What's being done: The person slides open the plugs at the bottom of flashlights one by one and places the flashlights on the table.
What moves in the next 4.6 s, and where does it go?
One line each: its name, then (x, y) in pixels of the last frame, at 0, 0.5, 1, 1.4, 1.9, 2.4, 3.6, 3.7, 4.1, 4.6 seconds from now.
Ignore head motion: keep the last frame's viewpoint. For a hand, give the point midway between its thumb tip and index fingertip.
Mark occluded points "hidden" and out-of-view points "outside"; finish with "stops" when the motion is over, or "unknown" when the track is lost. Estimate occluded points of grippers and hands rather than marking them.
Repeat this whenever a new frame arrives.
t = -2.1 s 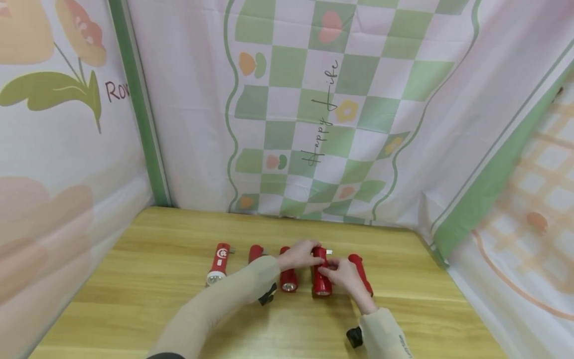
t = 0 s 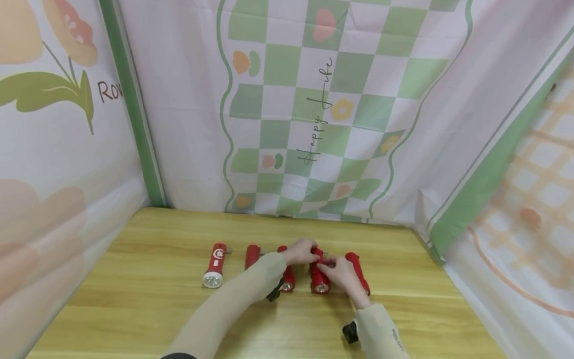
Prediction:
left hand: (331, 254) (332, 252) (333, 244) (343, 245) (354, 247) (365, 251) (367, 263) stops
right hand: (334, 263) (340, 263) (351, 258) (359, 257) (371, 259) (377, 261) (376, 271) (375, 271) (372, 272) (369, 274)

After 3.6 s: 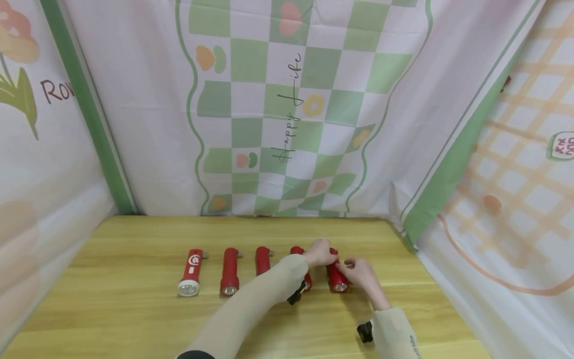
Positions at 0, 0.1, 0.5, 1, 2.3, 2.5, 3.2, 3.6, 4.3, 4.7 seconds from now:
red flashlight: (335, 270) (335, 270) (335, 271) (335, 270) (332, 263) (330, 262) (325, 260) (321, 260) (314, 259) (313, 260)
left hand: (345, 257) (345, 258) (344, 260) (344, 261) (338, 249) (336, 248) (331, 244) (325, 242) (317, 239) (317, 240)
right hand: (354, 264) (353, 264) (351, 266) (347, 268) (344, 261) (343, 260) (339, 257) (335, 256) (327, 256) (326, 258)

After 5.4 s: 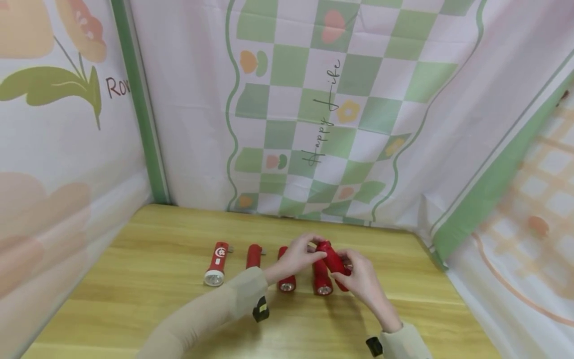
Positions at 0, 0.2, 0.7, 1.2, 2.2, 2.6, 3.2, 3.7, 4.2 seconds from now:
red flashlight: (335, 264) (334, 266) (330, 268) (328, 269) (322, 268) stops
left hand: (338, 247) (337, 247) (334, 248) (330, 249) (323, 248) stops
right hand: (345, 263) (344, 265) (341, 267) (337, 267) (332, 266) stops

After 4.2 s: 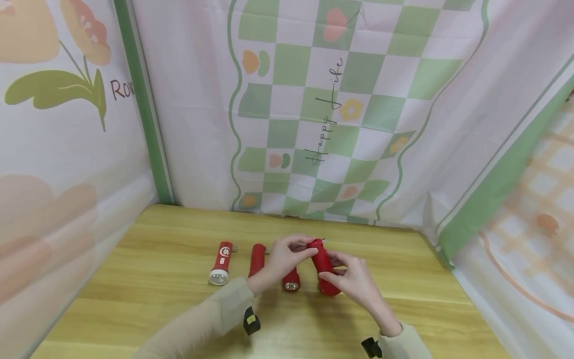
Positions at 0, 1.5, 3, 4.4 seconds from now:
red flashlight: (324, 266) (322, 266) (332, 266) (344, 266)
left hand: (328, 245) (331, 245) (341, 242) (354, 241)
right hand: (333, 263) (332, 263) (342, 263) (354, 263)

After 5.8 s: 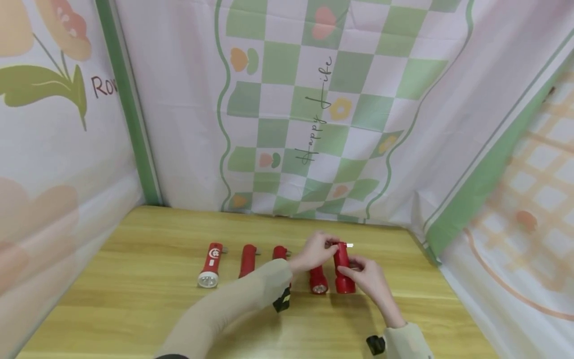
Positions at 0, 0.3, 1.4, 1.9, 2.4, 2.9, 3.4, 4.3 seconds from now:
left hand: (350, 244) (350, 247) (356, 258) (355, 261) (355, 263) (355, 269) (354, 270) (358, 257)
right hand: (353, 264) (355, 264) (359, 268) (360, 269) (360, 270) (359, 271) (360, 271) (364, 272)

